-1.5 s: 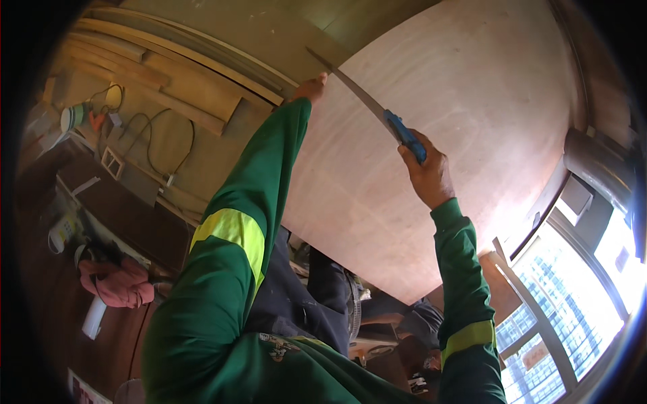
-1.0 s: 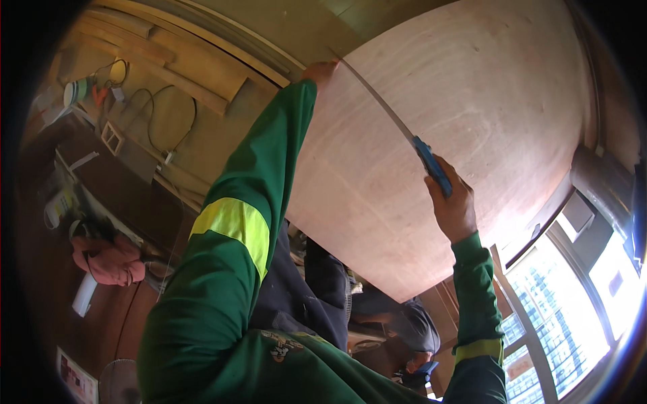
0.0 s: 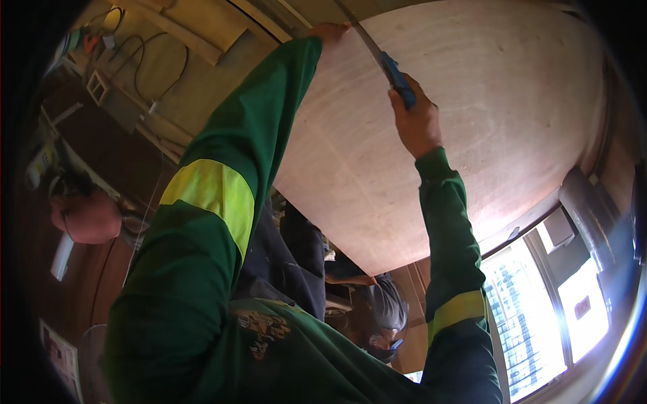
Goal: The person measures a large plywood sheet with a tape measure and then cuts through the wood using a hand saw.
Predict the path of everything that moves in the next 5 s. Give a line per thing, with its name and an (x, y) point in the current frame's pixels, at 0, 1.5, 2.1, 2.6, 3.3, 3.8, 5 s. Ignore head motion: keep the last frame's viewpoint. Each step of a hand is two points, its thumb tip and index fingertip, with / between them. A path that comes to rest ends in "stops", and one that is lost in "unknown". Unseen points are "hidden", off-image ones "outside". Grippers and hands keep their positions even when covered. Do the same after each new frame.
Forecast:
hand saw with blue handle: (378, 55) (370, 39) (421, 115) (365, 28) (372, 44) (374, 36) (374, 45)
left hand: (349, 22)/(342, 31) (315, 47)/(305, 44) (274, 74)/(264, 82) (271, 70)/(263, 72) (241, 94)/(221, 77) (239, 158)/(228, 144) (286, 80)/(253, 44)
right hand: (398, 94)/(404, 80) (381, 73)/(390, 62) (445, 166)/(450, 145) (376, 58)/(383, 44) (372, 69)/(368, 61) (373, 56)/(368, 50) (377, 71)/(373, 60)

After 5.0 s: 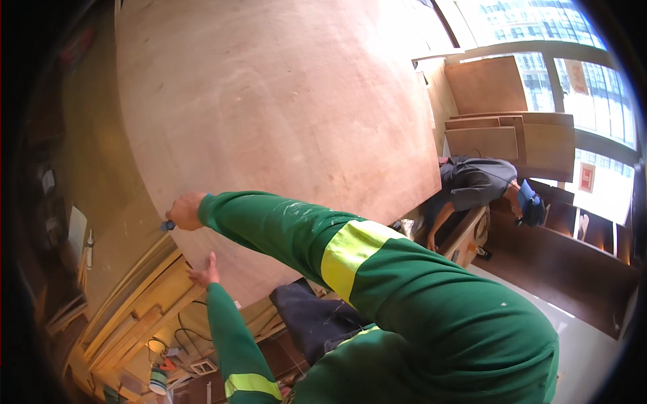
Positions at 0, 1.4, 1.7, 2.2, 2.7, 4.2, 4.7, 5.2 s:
hand saw with blue handle: (166, 226) (169, 227) (194, 214) (207, 210) (172, 225) (207, 205) (195, 214) (168, 223)
left hand: (213, 254)/(187, 272) (209, 234)/(181, 247) stops
right hand: (183, 222)/(179, 220) (187, 217)/(181, 208) (220, 207)/(207, 197) (235, 203)/(222, 192) (192, 216)/(184, 206) (234, 201)/(221, 188) (219, 206)/(208, 195) (186, 214)/(178, 205)

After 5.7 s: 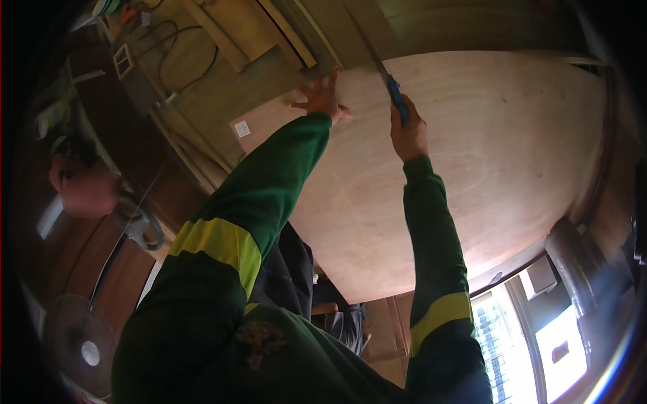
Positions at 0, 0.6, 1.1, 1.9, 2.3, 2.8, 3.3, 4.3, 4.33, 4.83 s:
hand saw with blue handle: (385, 75) (390, 90) (412, 145) (384, 71) (419, 166) (407, 134) (383, 73) stops
left hand: (348, 114)/(336, 72) (349, 116)/(336, 74) (344, 115)/(330, 74) (348, 113)/(337, 70) (344, 118)/(331, 75) (345, 116)/(332, 73) (348, 114)/(336, 72) (322, 105)/(302, 66) (312, 107)/(293, 70) (194, 150)/(187, 134)
right hand: (398, 114)/(404, 103) (403, 125)/(409, 112) (427, 186)/(431, 170) (395, 103)/(401, 93) (432, 209)/(437, 194) (424, 174)/(429, 159) (398, 106)/(403, 95) (389, 131)/(422, 110) (392, 140)/(427, 121) (278, 294)/(291, 283)

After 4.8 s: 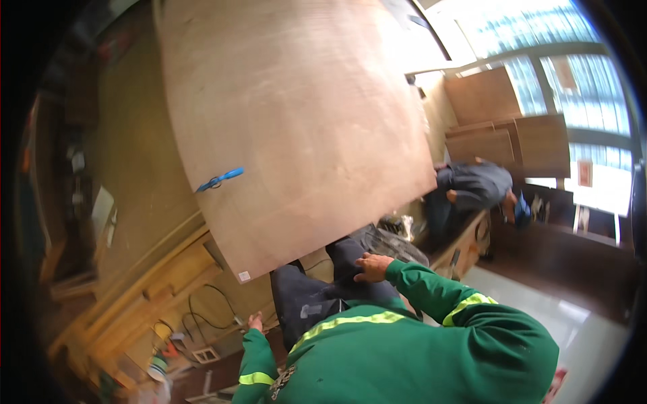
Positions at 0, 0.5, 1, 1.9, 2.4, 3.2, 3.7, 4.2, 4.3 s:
left hand: (259, 310)/(250, 312) (239, 241)/(225, 235) (263, 259)/(257, 256) (259, 290)/(255, 286) (269, 279)/(264, 279) (243, 331)/(246, 329) (190, 367)/(190, 366) (119, 328)/(115, 318) (98, 306)/(94, 293)
right hand: (357, 278)/(359, 262) (375, 253)/(376, 243) (417, 267)/(422, 257) (380, 265)/(379, 263) (392, 283)/(391, 284) (318, 305)/(320, 303) (224, 348)/(230, 340) (164, 296)/(175, 291) (152, 284)/(164, 281)

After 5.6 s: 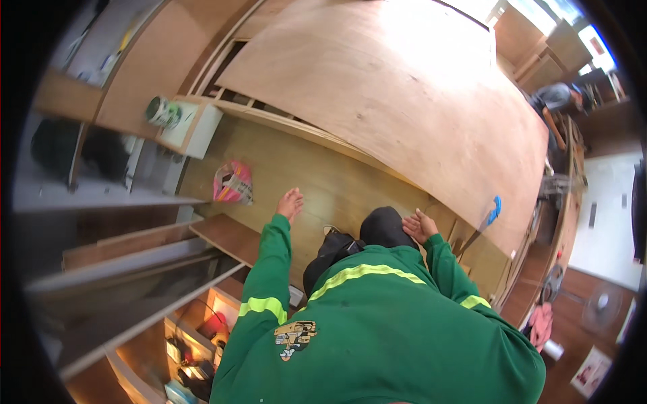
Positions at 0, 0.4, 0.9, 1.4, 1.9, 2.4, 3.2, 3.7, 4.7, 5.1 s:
large plywood sheet: (414, 86) (414, 86) (414, 86) (404, 119) (403, 117) (400, 120) (412, 121) (416, 121) (414, 126) (450, 132)
left hand: (296, 190)/(297, 191) (320, 170)/(322, 176) (353, 152)/(350, 163) (339, 141)/(336, 149) (346, 150)/(343, 155) (353, 161)/(353, 167) (364, 163)/(361, 169) (370, 165)/(368, 171) (343, 173)/(344, 177) (346, 178)/(342, 182)
right hand: (417, 210)/(410, 216) (415, 204)/(405, 215) (434, 205)/(423, 208) (430, 197)/(423, 193) (437, 204)/(431, 201) (445, 209)/(439, 207) (454, 207)/(448, 205) (459, 208)/(455, 207) (435, 217)/(428, 218) (408, 284)/(400, 284)

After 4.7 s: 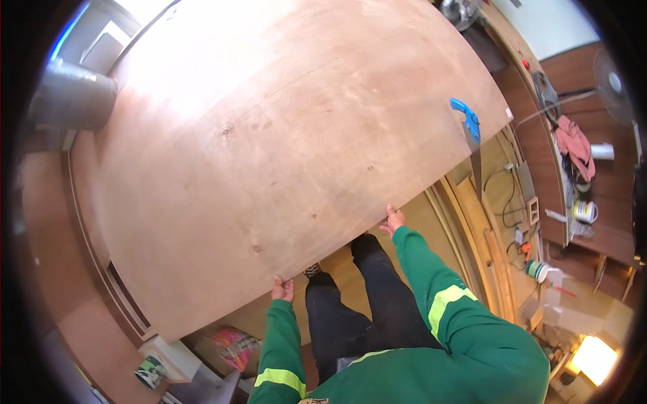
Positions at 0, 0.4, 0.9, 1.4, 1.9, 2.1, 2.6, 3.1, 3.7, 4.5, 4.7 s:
large plywood sheet: (273, 141) (306, 99) stops
left hand: (277, 276)/(282, 274) (283, 284)/(286, 288) (369, 263)/(364, 266) (437, 214)/(428, 217) (484, 204)/(469, 209) (494, 221)/(481, 227) (492, 198)/(493, 203) (500, 251)/(510, 259) (540, 181)/(536, 181) (542, 182)/(538, 186) (555, 169)/(554, 172)
right hand: (393, 206)/(389, 211) (438, 291)/(431, 300) (492, 309)/(487, 312) (539, 300)/(534, 303) (536, 273)/(531, 277) (567, 228)/(564, 230) unknown

